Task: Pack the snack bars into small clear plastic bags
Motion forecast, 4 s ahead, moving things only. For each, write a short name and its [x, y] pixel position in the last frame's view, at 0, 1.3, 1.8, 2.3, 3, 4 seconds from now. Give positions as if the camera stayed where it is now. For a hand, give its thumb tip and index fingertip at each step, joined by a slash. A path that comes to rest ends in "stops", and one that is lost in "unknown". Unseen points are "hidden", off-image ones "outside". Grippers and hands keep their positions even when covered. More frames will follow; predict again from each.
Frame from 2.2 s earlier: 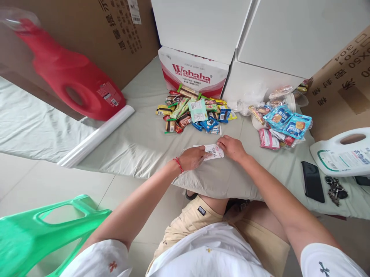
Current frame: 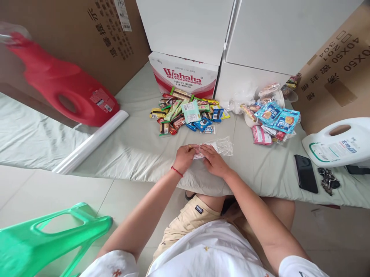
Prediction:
white snack packet: [205, 150] [202, 148] [205, 149] [205, 149] [199, 151] [203, 173]
clear plastic wrap sheet: [219, 148] [202, 148] [205, 149] [206, 149] [200, 150] [203, 173]
left hand: [195, 149]/[200, 147] [202, 153]/[204, 147] [201, 154]/[206, 146] [202, 150]/[209, 146] [197, 144]/[203, 140] [203, 160]/[204, 151]
right hand: [203, 159]/[195, 150] [205, 150]/[203, 147] [202, 160]/[202, 150] [200, 175]/[198, 162] [200, 159]/[197, 147] [207, 173]/[205, 173]

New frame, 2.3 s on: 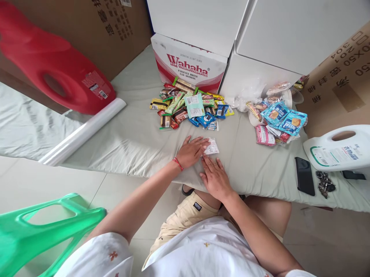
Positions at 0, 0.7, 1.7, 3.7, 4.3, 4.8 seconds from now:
white snack packet: [208, 147] [201, 150] [211, 177] [301, 117] [303, 119] [312, 120]
clear plastic wrap sheet: [209, 147] [202, 149] [211, 177] [301, 117] [303, 119] [312, 120]
wrapped blue cracker packets: [284, 119] [284, 119] [284, 119] [284, 119] [280, 116] [291, 125]
wrapped pink snack packets: [265, 135] [265, 135] [265, 135] [265, 135] [266, 136] [287, 140]
left hand: [204, 147]/[211, 144] [200, 141]/[206, 137] [207, 158]/[207, 149] [180, 167]/[184, 166] stops
right hand: [201, 173]/[199, 159] [202, 157]/[199, 144] [210, 172]/[207, 171] [300, 118]/[305, 119] [271, 139]/[272, 127] [294, 140]/[286, 139]

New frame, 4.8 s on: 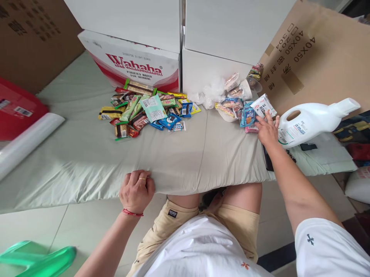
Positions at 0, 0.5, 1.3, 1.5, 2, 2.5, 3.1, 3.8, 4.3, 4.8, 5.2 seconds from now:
white snack packet: [263, 107] [258, 133] stops
clear plastic wrap sheet: [263, 107] [258, 134] stops
white square bowl: [227, 115] [227, 115] [230, 115] [229, 119] [225, 122] [225, 119] [231, 110] [298, 108] [263, 89] [255, 79] [255, 79]
wrapped pink snack packets: [251, 129] [257, 129] [256, 107] stops
white patterned paper cup: [244, 90] [244, 90] [244, 90] [238, 93] [230, 100] stops
wrapped bundle of colorful snacks: [228, 108] [228, 108] [230, 109] [229, 113] [215, 118] [200, 125] [198, 127] [200, 128] [200, 125] stops
wrapped dark red snack bundle: hidden hidden hidden [237, 116] [228, 121] [212, 135] stops
wrapped yellow and orange snack bars: [232, 82] [232, 82] [232, 82] [232, 95] [221, 104] [217, 105] [218, 113] [220, 121] stops
left hand: [146, 177]/[151, 174] [154, 168]/[157, 166] [225, 106]/[223, 107] [224, 111]/[220, 113] [206, 117]/[203, 120] [191, 121]/[186, 124] [188, 122]/[185, 123] [191, 128]/[189, 128] [194, 132]/[193, 130] [194, 129]/[194, 126] [195, 130]/[195, 126]
right hand: [258, 128]/[252, 127] [239, 130]/[238, 125] [246, 132]/[247, 134] [240, 138]/[240, 138] [231, 136]/[227, 128] [235, 123]/[233, 124] [250, 119]/[258, 123] [306, 134]/[311, 137] [266, 93]/[264, 93] [269, 125]/[270, 123] [237, 145]/[259, 137]

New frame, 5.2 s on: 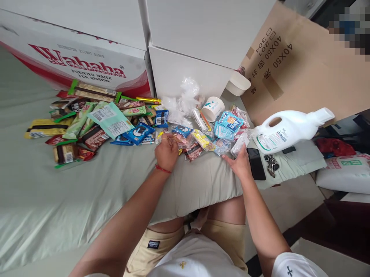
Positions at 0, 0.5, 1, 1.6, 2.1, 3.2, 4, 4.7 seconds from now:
white snack packet: [240, 144] [242, 133] [244, 133] [240, 136] [234, 141] [248, 155] [201, 218] [198, 218]
clear plastic wrap sheet: [240, 142] [243, 131] [246, 132] [240, 136] [235, 141] [249, 154] [203, 209] [201, 204]
wrapped bundle of colorful snacks: [180, 137] [180, 136] [180, 136] [181, 136] [180, 135] [179, 138] [172, 146] [172, 146]
left hand: [173, 142]/[173, 137] [173, 142]/[173, 137] [174, 142]/[173, 137] [174, 141]/[173, 137] [175, 142]/[174, 136] [177, 143]/[176, 137] [204, 219]/[203, 210] [203, 216]/[201, 205]
right hand: [222, 155]/[243, 144] [231, 146]/[238, 137] [252, 133]/[258, 125] [244, 133]/[245, 132] [229, 143]/[235, 140] [250, 159]/[253, 152] [209, 199]/[203, 195] [217, 182]/[212, 186]

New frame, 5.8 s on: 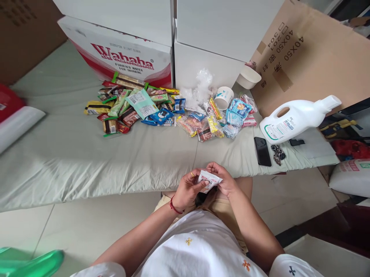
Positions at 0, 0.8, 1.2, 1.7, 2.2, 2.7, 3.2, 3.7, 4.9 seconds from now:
white snack packet: [209, 181] [201, 166] [200, 165] [197, 168] [205, 163] [199, 163] [203, 167] [213, 166] [213, 182]
clear plastic wrap sheet: [209, 181] [201, 166] [200, 165] [197, 168] [205, 163] [199, 163] [203, 167] [213, 166] [213, 182]
left hand: [210, 182]/[207, 179] [205, 159]/[202, 157] [196, 154]/[198, 151] [187, 146]/[198, 148] [193, 150]/[199, 150] [191, 148]/[195, 163] [199, 149]/[197, 166] [193, 153]/[199, 159] [215, 190]/[214, 186]
right hand: [206, 172]/[208, 171] [206, 163]/[205, 169] [206, 166]/[203, 171] [203, 166]/[201, 174] [210, 161]/[207, 170] [201, 168]/[201, 166] [203, 166]/[202, 165] [222, 155]/[219, 162] [227, 163]/[211, 165]

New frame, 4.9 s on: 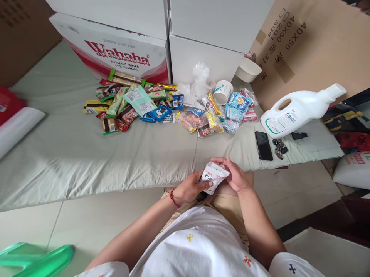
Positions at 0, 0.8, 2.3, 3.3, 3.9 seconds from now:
white snack packet: [213, 177] [213, 181] [201, 159] stops
clear plastic wrap sheet: [213, 177] [213, 181] [201, 159] stops
left hand: [216, 184]/[215, 181] [213, 187]/[213, 167] [200, 167]/[202, 169] [198, 164]/[202, 155] [201, 166]/[208, 161]
right hand: [227, 158]/[212, 160] [215, 171]/[217, 177] [208, 166]/[208, 165] [211, 160]/[212, 151] [209, 162]/[201, 159]

